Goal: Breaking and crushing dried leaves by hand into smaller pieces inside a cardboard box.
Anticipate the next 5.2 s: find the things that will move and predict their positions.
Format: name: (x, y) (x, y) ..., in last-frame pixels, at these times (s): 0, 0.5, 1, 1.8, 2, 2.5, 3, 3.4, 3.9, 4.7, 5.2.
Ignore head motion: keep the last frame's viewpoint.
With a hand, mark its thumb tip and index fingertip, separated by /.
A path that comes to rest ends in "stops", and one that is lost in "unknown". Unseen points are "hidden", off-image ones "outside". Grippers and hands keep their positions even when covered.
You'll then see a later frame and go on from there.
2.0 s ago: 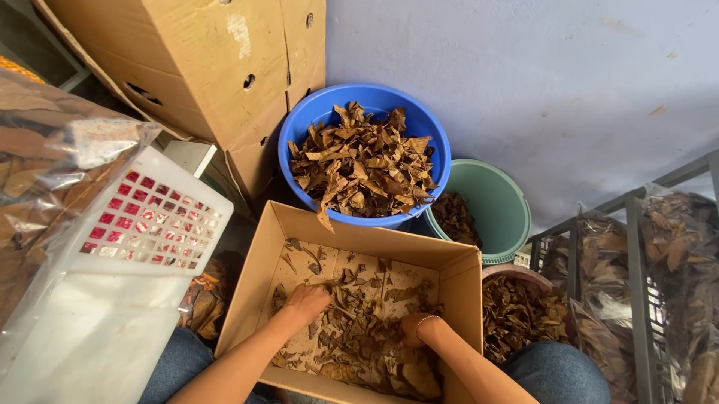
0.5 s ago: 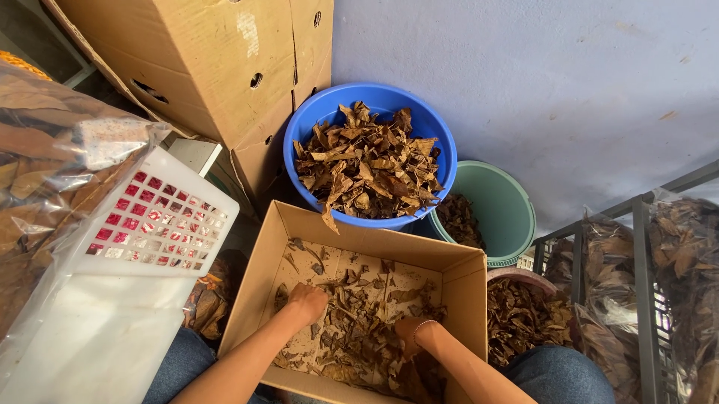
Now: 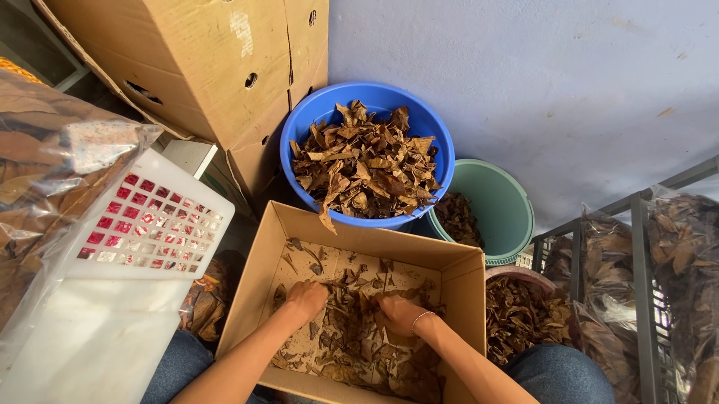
handful of dried leaf pieces: (354, 307) (353, 298) (354, 297) (356, 293) (356, 292) (357, 288) (380, 233) (370, 167) hidden hidden hidden
handful of dried leaf pieces: hidden hidden hidden hidden hidden hidden hidden hidden (356, 310) (354, 332) (351, 291)
left hand: (311, 292)/(310, 309) (329, 298)/(313, 307) (312, 289)/(314, 299) (315, 293)/(321, 287) (323, 291)/(318, 305) (321, 290)/(326, 282) (350, 223)/(348, 239) (346, 188)/(345, 159) (325, 327)/(313, 325) (332, 356)/(322, 349) (334, 299)/(337, 277)
right hand: (385, 317)/(388, 314) (371, 308)/(380, 300) (384, 305)/(379, 299) (380, 299)/(373, 287) (387, 298)/(377, 284) (376, 301)/(376, 286) (387, 241)/(384, 237) (391, 171)/(399, 134) (395, 318)/(395, 317) (384, 352)/(380, 348) (366, 294)/(362, 267)

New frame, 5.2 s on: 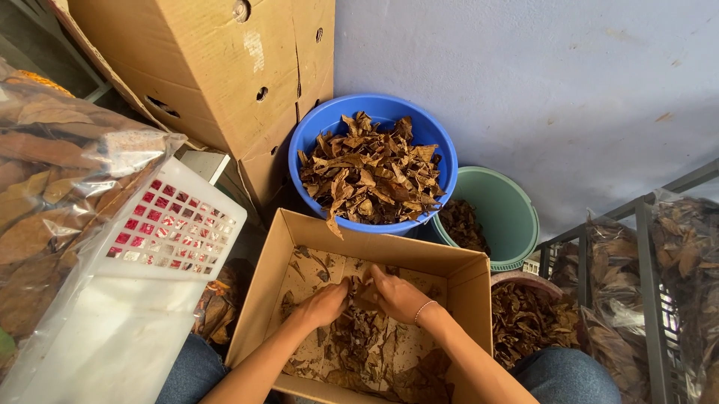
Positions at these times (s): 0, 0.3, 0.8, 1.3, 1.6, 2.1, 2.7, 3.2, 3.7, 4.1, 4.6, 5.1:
handful of dried leaf pieces: (359, 294) (364, 290) (364, 282) (374, 212) (376, 156) hidden hidden hidden hidden hidden hidden hidden
left hand: (342, 302)/(345, 281) (348, 285)/(336, 298) (349, 272)/(352, 278) (362, 218)/(354, 231) (364, 170)/(352, 124) (327, 333)/(341, 318) (322, 306)/(331, 299) (322, 297)/(334, 288) (331, 280)/(327, 291) (330, 280)/(326, 279) (330, 287)/(325, 298) (319, 298)/(319, 309)
right hand: (374, 296)/(370, 270) (378, 280)/(374, 273) (378, 272)/(382, 278) (389, 219)/(387, 225) (396, 164)/(410, 124) (405, 280)/(414, 267) (401, 315)/(407, 303) (403, 313)/(406, 298) (394, 330)/(391, 314) (378, 346)/(372, 308) (388, 348)/(374, 338) (390, 348)/(385, 343)

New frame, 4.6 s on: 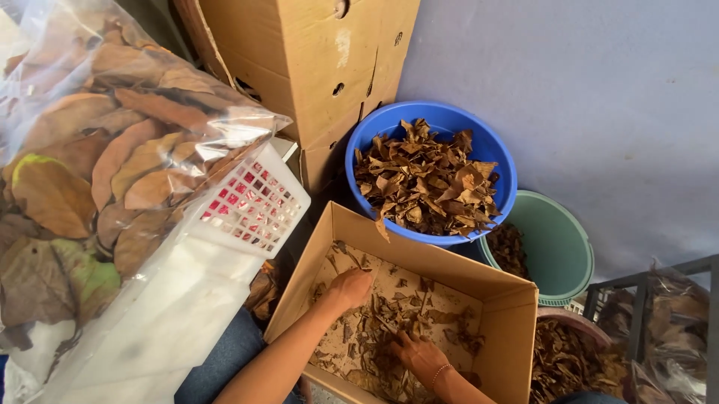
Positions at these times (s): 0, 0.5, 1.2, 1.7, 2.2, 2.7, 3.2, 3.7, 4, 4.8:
handful of dried leaf pieces: hidden (384, 325) (402, 286) (406, 281) (436, 172) hidden hidden hidden hidden hidden
left hand: (362, 285)/(356, 295) (349, 294)/(348, 305) (392, 271)/(396, 262) (390, 274)/(398, 261) (404, 158)/(408, 155) (382, 244)/(386, 244) (354, 299)/(363, 274) (341, 312)/(359, 291) (348, 298)/(355, 299) (370, 291)/(362, 293)
right hand: (411, 357)/(397, 344) (411, 357)/(406, 351) (409, 287)/(414, 290) (414, 287)/(415, 269) (467, 167)/(463, 170) (496, 238)/(508, 232) (460, 303)/(468, 290) (433, 323)/(441, 312) (453, 316)/(459, 319) (463, 384)/(455, 371)

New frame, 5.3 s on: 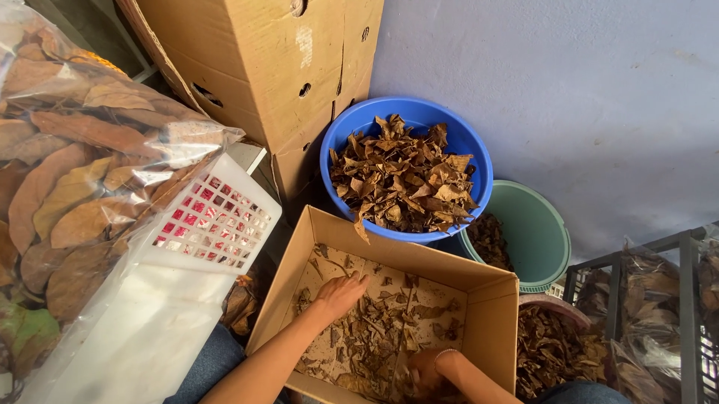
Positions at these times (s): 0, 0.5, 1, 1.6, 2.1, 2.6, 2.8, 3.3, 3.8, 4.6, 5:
handful of dried leaf pieces: hidden (369, 320) (360, 323) (383, 315) (383, 328) (390, 303) (392, 296) (398, 299) (415, 178) hidden hidden
left hand: (346, 286)/(362, 274) (350, 294)/(345, 301) (348, 286)/(349, 291) (351, 284)/(344, 292) (348, 288)/(344, 299) (379, 289)/(366, 294) (366, 283)/(372, 280) (388, 291)/(363, 307) (399, 179)/(382, 150) (300, 294)/(303, 293) (292, 312)/(294, 303)
right hand: (424, 392)/(426, 388) (381, 337)/(388, 310) (380, 327)/(376, 316) (401, 306)/(420, 298) (410, 336)/(417, 327) (406, 335)/(398, 297) (405, 320)/(406, 302) (410, 297)/(407, 288) (441, 176)/(448, 145) (423, 308)/(431, 298) (420, 318)/(426, 304)

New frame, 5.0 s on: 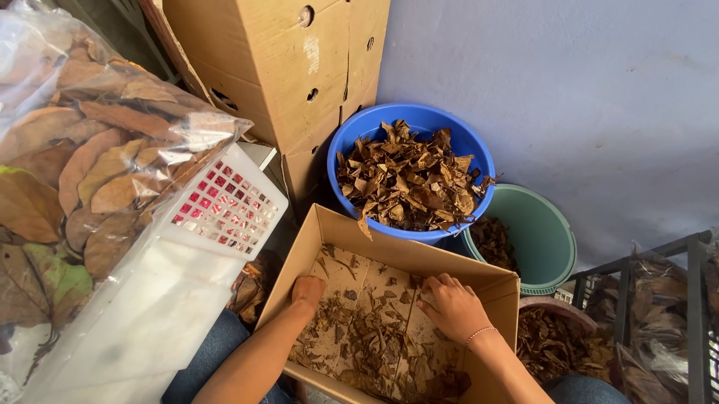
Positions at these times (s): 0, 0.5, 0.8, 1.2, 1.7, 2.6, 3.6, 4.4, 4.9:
handful of dried leaf pieces: hidden hidden hidden hidden hidden (395, 337) (376, 292) (417, 198) (414, 171)
left hand: (301, 300)/(303, 292) (343, 281)/(345, 280) (360, 317)/(383, 307) (352, 327)/(354, 330) (373, 300)/(355, 301) (359, 290)/(343, 291) (362, 280)/(359, 288) (388, 197)/(406, 187) (384, 175)/(391, 147)
right hand: (423, 304)/(429, 291) (423, 309)/(427, 284) (420, 316)/(426, 297) (417, 323)/(423, 306) (416, 335)/(424, 322) (412, 340)/(421, 335) (393, 320)/(381, 295) (430, 192)/(439, 200) (428, 174)/(435, 147)

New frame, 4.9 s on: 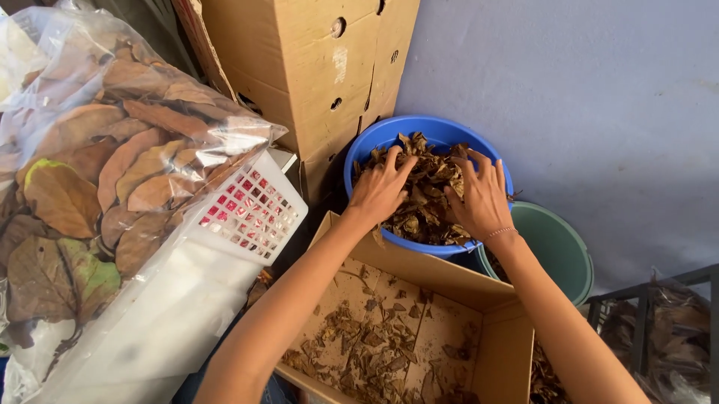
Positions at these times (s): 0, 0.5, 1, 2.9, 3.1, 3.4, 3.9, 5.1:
handful of dried leaf pieces: hidden hidden hidden hidden (411, 402) (395, 387) (382, 360) (385, 313)
left hand: (403, 185)/(412, 158) (360, 285)/(366, 282) (335, 321)/(355, 316) (336, 323)/(336, 316) (335, 322)/(335, 317) (338, 318)/(336, 317) (351, 335)/(368, 323) (363, 297)/(362, 299)
right hand: (447, 186)/(455, 160) (447, 299)/(455, 282) (434, 342)/(441, 331) unknown

